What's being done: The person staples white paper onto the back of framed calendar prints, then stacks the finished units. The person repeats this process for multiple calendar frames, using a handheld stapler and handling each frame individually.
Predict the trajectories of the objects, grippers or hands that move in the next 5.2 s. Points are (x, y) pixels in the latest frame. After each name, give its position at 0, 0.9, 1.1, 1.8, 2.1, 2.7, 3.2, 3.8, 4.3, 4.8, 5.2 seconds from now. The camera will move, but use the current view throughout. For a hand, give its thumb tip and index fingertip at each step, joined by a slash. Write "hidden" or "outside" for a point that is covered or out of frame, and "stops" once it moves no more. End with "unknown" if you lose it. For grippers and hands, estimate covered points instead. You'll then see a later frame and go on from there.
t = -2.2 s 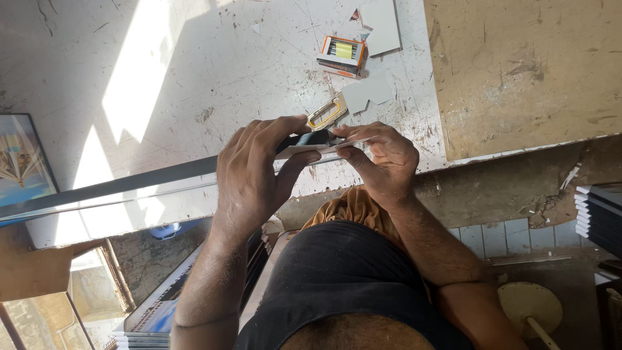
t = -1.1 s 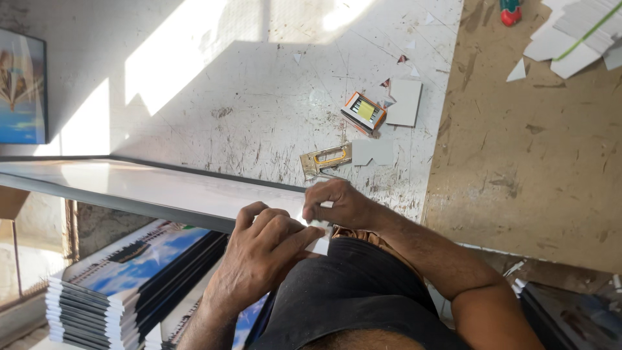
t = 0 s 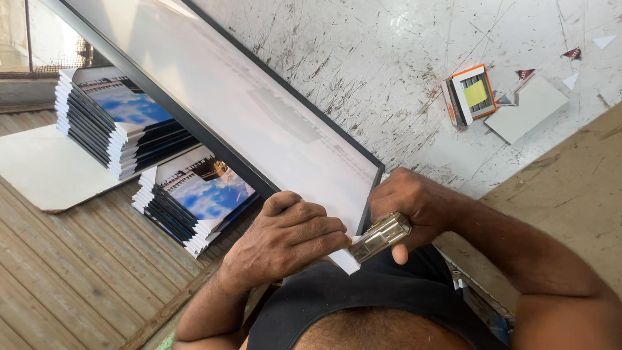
black-framed calendar print: (224, 102) (234, 104) (246, 117) (225, 117) (227, 127) (290, 163) (424, 307) (237, 170) (178, 108) (185, 107) (223, 137)
metal staple gun: (381, 236) (405, 97) stops
white paper corner piece: (345, 258) (346, 263) (356, 266) (395, 270) (385, 265) outside hidden hidden hidden hidden hidden
white paper corner piece: (452, 156) (452, 156) (452, 156) (452, 201) (425, 220) outside outside (143, 141) (127, 77) (135, 82) (169, 117)
left hand: (337, 253)/(349, 243) (332, 268)/(343, 246) (343, 272)/(354, 250) (379, 260)/(398, 248) (353, 261)/(376, 231) (321, 193)/(312, 180) (303, 181)/(317, 176) (231, 117)/(229, 85) (206, 100)/(174, 61) (192, 113)/(179, 83) (197, 136)/(195, 101)
right hand: (399, 265)/(396, 229) (397, 147)/(407, 128) (466, 181)/(484, 159) (415, 223)/(460, 207) (414, 237)/(433, 226) outside outside (224, 170)/(237, 166) (187, 100)/(174, 89) (201, 114)/(195, 92) (256, 128)/(260, 142)

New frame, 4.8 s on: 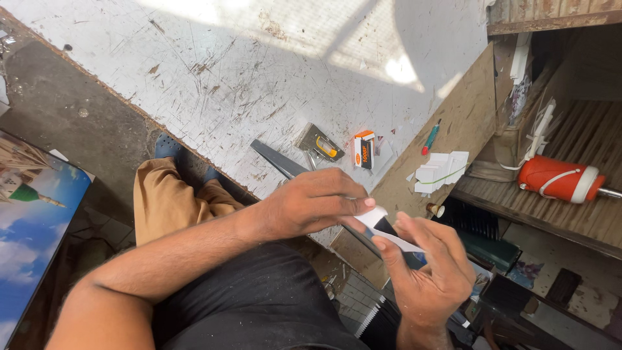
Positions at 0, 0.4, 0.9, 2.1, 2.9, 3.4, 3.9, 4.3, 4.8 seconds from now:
black-framed calendar print: (389, 238) (364, 248) (371, 254) (355, 241) (400, 260) (421, 236) (610, 272) (432, 212) (334, 180)
metal staple gun: (320, 145) (320, 145) (320, 145) (343, 270) (328, 135) stops
white paper corner piece: (384, 228) (359, 251) (336, 278) (327, 289) (358, 253) (378, 151) hidden hidden hidden
left hand: (359, 235)/(373, 208) (345, 256)/(371, 223) (319, 281)/(334, 262) (312, 293)/(329, 271) (348, 255)/(354, 233) (321, 200)/(309, 170) (573, 207)/(558, 161) (508, 217)/(514, 205) (329, 174)/(336, 158)
right hand: (383, 237)/(403, 222) (362, 225)/(349, 234) (342, 164)/(353, 153) (357, 282)/(347, 281) (379, 199)/(378, 187) (443, 243)/(456, 236) (604, 341)/(609, 326) (381, 223)/(379, 222) (327, 231)/(319, 219)

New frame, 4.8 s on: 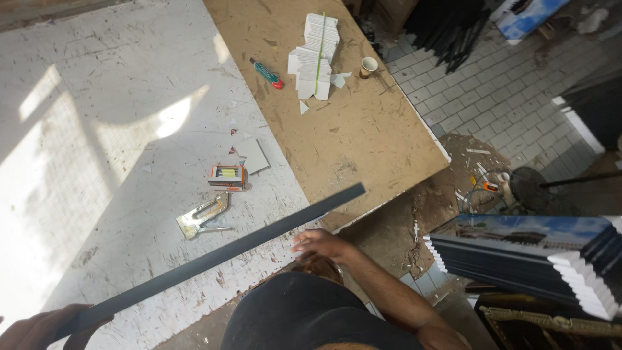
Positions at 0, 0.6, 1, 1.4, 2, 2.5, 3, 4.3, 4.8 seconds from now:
black-framed calendar print: (165, 280) (263, 228) (320, 183) (314, 168) (330, 171) (332, 171) (309, 169) (275, 225) (276, 229)
metal staple gun: (203, 216) (203, 216) (203, 216) (203, 216) (203, 216) (203, 216) (203, 216) (377, 188) (386, 199)
white paper corner piece: hidden (294, 131) (290, 140) (367, 109) (420, 139) (416, 140) (416, 157) (392, 192) (394, 198)
left hand: (103, 323)/(95, 312) (393, 208)/(384, 187) (417, 184)/(419, 155) (411, 166)/(412, 143) (414, 150)/(407, 124) (407, 156)/(404, 146) (413, 172)/(405, 148) (390, 216)/(385, 203) (392, 220)/(383, 206)
right hand: (300, 244)/(294, 239) (309, 160)/(309, 145) (289, 141)/(290, 139) (382, 118)/(376, 118) (405, 156)/(410, 147) (406, 160)/(408, 149) (391, 165)/(393, 179) (384, 180)/(371, 186) (404, 191)/(382, 188)

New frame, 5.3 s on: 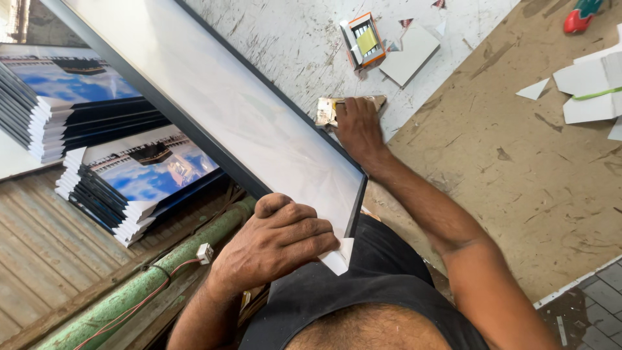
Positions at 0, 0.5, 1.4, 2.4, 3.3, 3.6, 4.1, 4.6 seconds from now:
black-framed calendar print: (228, 112) (228, 101) (247, 94) (114, 62) (95, 51) (115, 79) (104, 72) (111, 83)
metal staple gun: (342, 109) (351, 93) (351, 93) (351, 93) (351, 93) (351, 93) (351, 93) (274, 86)
white paper corner piece: hidden hidden hidden (121, 48) (137, 50) (153, 52) (138, 39) (145, 41)
white paper corner piece: (409, 54) (421, 45) (621, 265) (309, 129) (261, 119) (263, 167) (238, 187) (246, 194)
left hand: (326, 259)/(337, 243) (332, 254)/(344, 235) (332, 169)/(344, 149) (132, 71)/(119, 25) (102, 62)/(94, 33) (98, 83)/(96, 47) (100, 102)/(110, 90) (105, 110)/(126, 106)
right hand: (333, 130)/(341, 115) (395, 75)/(407, 67) (546, 304)/(543, 296) (69, 52)/(88, 52) (107, 61)/(102, 36) (152, 79)/(162, 97) (306, 101)/(316, 72) (246, 91)/(262, 96)

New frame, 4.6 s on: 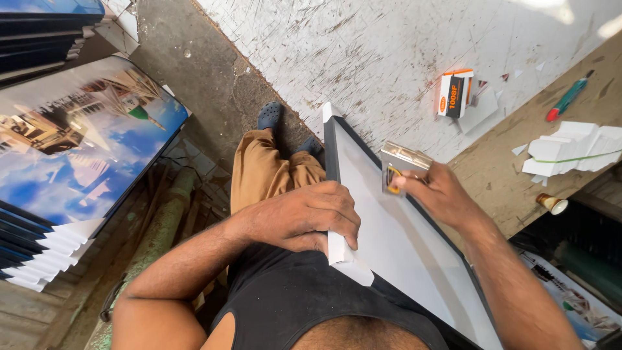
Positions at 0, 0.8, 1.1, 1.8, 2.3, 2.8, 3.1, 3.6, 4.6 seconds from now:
black-framed calendar print: (408, 253) (402, 271) (411, 268) (414, 263) (432, 268) (544, 308) (487, 275) (447, 327) outside
metal staple gun: (403, 167) (394, 239) (395, 189) (381, 250) (404, 123) (433, 125) stops
white paper corner piece: (505, 346) hidden hidden (494, 340) outside outside outside hidden hidden
white paper corner piece: (329, 111) (331, 112) (336, 114) (337, 113) (347, 124) (407, 145) hidden hidden hidden
white paper corner piece: (348, 259) (345, 264) (344, 265) (341, 263) (342, 261) (366, 197) (353, 151) (377, 281) outside
left hand: (329, 257)/(353, 245) (331, 262)/(351, 246) (328, 263)/(347, 248) (330, 259)/(346, 243) (335, 254)/(345, 242) (357, 205)/(371, 161) (340, 122)/(341, 74) (401, 174)/(414, 155) outside
right hand: (402, 183)/(403, 183) (392, 238)/(390, 243) (393, 200)/(399, 207) (376, 257)/(394, 271) (384, 135)/(403, 117) (437, 294)/(439, 255) (470, 287)/(486, 293) outside outside

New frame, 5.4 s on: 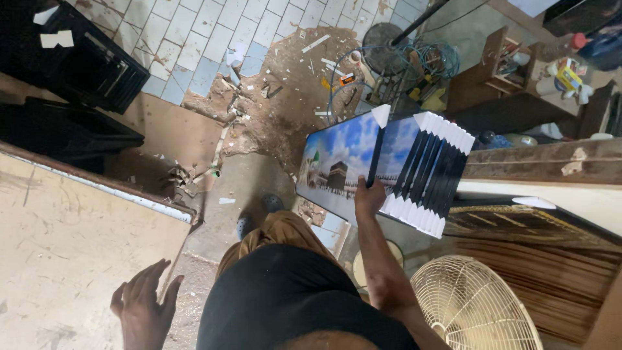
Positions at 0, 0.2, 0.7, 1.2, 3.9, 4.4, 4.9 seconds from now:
black-framed calendar print: (345, 170) (350, 157) (336, 164) (315, 198) hidden hidden hidden
white paper corner piece: (387, 202) (386, 207) (376, 212) hidden hidden hidden hidden
left hand: (179, 279)/(164, 263) (167, 289)/(151, 275) (156, 321)/(139, 308) outside unknown
right hand: (360, 175)/(366, 182) (365, 166)/(370, 172) (361, 169)/(379, 164) (225, 214)/(222, 205) outside outside outside

